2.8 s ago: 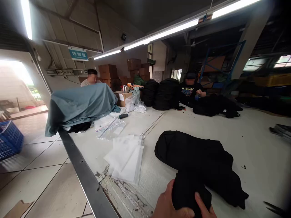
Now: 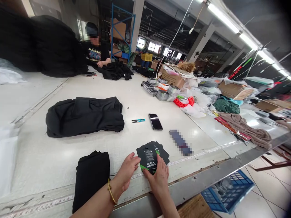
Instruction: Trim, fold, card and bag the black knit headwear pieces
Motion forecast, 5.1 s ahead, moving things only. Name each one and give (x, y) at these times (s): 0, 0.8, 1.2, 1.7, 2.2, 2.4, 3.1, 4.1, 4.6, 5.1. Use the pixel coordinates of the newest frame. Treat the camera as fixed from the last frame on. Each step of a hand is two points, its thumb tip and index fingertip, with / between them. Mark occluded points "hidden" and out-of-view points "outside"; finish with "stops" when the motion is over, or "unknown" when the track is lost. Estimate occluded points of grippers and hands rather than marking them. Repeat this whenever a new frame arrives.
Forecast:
black knit headwear piece: (92, 177) (92, 177) (92, 177) (95, 162) (87, 164) (83, 164) (85, 164) (74, 180) (101, 160) (71, 178)
black and green product card: (148, 159) (148, 161) (104, 172) (90, 183) (67, 198) (63, 198) (68, 198) (77, 186) (108, 152) (75, 187)
frosted plastic zip bag: (6, 157) (6, 157) (6, 157) (6, 157) (6, 157) (6, 157) (6, 157) (8, 151) (37, 158) (64, 164)
left hand: (141, 158)/(136, 152) (143, 164)/(138, 155) (73, 170)/(72, 162) (86, 182)/(85, 169) (62, 197)/(72, 175) (54, 199)/(68, 176) (64, 192)/(67, 173) (9, 164)/(14, 163) unknown
right hand: (146, 169)/(157, 156) (153, 161)/(160, 151) (111, 172)/(120, 157) (95, 183)/(105, 165) (73, 194)/(77, 176) (69, 197)/(72, 183) (70, 191)/(77, 175) (82, 189)/(76, 174) (104, 159)/(98, 161) (83, 197)/(76, 187)

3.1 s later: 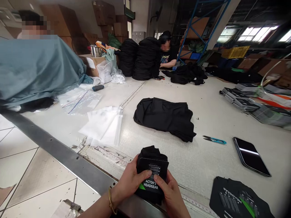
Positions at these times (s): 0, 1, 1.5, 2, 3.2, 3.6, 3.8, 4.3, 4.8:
black knit headwear piece: (152, 155) (145, 162) (165, 159) (143, 159) hidden hidden hidden hidden hidden
black and green product card: (152, 177) (162, 175) (186, 161) (159, 173) hidden hidden hidden hidden hidden
frosted plastic zip bag: (107, 126) (124, 123) (134, 134) (147, 147) (161, 159) (161, 160) (161, 166) (157, 170) (154, 174)
left hand: (153, 172)/(151, 157) (125, 131)/(124, 130) unknown
right hand: (156, 174)/(154, 162) (170, 181)/(159, 162) (183, 166)/(173, 162) (168, 189)/(157, 173) (176, 168)/(167, 159) unknown

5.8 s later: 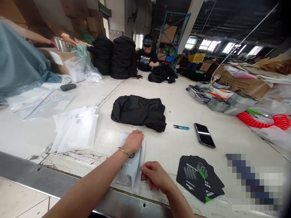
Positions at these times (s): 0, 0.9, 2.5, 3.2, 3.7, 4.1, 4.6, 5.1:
black knit headwear piece: hidden hidden hidden (139, 110) (128, 163) (126, 172) (120, 167) (128, 163)
frosted plastic zip bag: (130, 165) (132, 162) (178, 126) stops
left hand: (143, 135)/(142, 138) (146, 139)/(144, 139) (126, 170)/(130, 159) (121, 118)/(123, 117) (96, 188)/(94, 181) (70, 192)/(65, 198) (84, 159)/(84, 159) (121, 172)/(125, 154)
right hand: (141, 168)/(143, 176) (136, 177)/(140, 179) (188, 140)/(189, 138) (162, 126)/(159, 123) (178, 179)/(176, 173) (181, 168)/(181, 164) (154, 145)/(156, 137) (147, 157)/(147, 148)

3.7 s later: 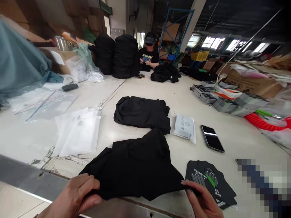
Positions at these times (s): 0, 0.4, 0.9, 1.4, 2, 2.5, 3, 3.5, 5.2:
black knit headwear piece: (134, 170) (132, 181) (125, 173) (133, 169) (138, 175) (148, 164) (153, 162) (152, 170) (142, 172)
left hand: (101, 199)/(98, 190) (73, 203)/(68, 209) (87, 165)/(87, 163) (126, 179)/(130, 159) (131, 160)/(137, 160) (129, 152)/(133, 159) (134, 164)/(147, 155) (145, 161)/(136, 162) (138, 190)/(132, 155)
right hand: (187, 189)/(185, 182) (192, 178)/(191, 172) (160, 149)/(163, 141) (153, 163)/(153, 153) outside/(106, 211) (154, 170)/(146, 168) (152, 189)/(157, 175) (164, 172)/(159, 168) unknown

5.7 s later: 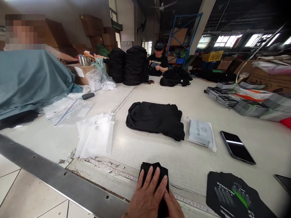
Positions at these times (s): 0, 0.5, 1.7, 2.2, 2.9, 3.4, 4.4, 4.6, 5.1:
black knit headwear piece: (155, 185) (154, 183) (153, 181) (144, 180) (146, 177) (147, 178) (147, 176) (145, 173) (148, 179)
black and green product card: (225, 197) (225, 197) (227, 200) (159, 184) (152, 181) (154, 179) (147, 194) (149, 185) (156, 185)
left hand: (167, 209)/(167, 176) (151, 187)/(139, 158) (151, 180)/(148, 158) (143, 181)/(148, 161) (146, 174)/(146, 157) (149, 179)/(146, 156) (143, 191)/(134, 152) (143, 180)/(135, 149) (109, 135)/(109, 131)

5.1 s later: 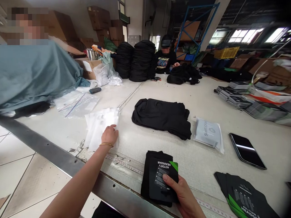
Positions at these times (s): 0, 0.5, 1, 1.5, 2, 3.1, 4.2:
black knit headwear piece: (154, 174) (138, 191) (155, 181) (161, 193) hidden hidden hidden
black and green product card: (164, 180) (152, 197) (165, 192) (162, 180) hidden hidden hidden
frosted plastic zip bag: (105, 127) (145, 153) (142, 155) (144, 158) (140, 164) (131, 183) (216, 133)
left hand: (116, 130)/(116, 126) (142, 170)/(146, 168) (139, 175)/(150, 155) (147, 184)/(168, 183) (156, 187)/(171, 178) (145, 159)/(147, 157) (148, 145)/(147, 137)
right hand: (165, 173)/(161, 172) (159, 190)/(152, 175) (165, 187)/(162, 174) (161, 175)/(159, 169) unknown

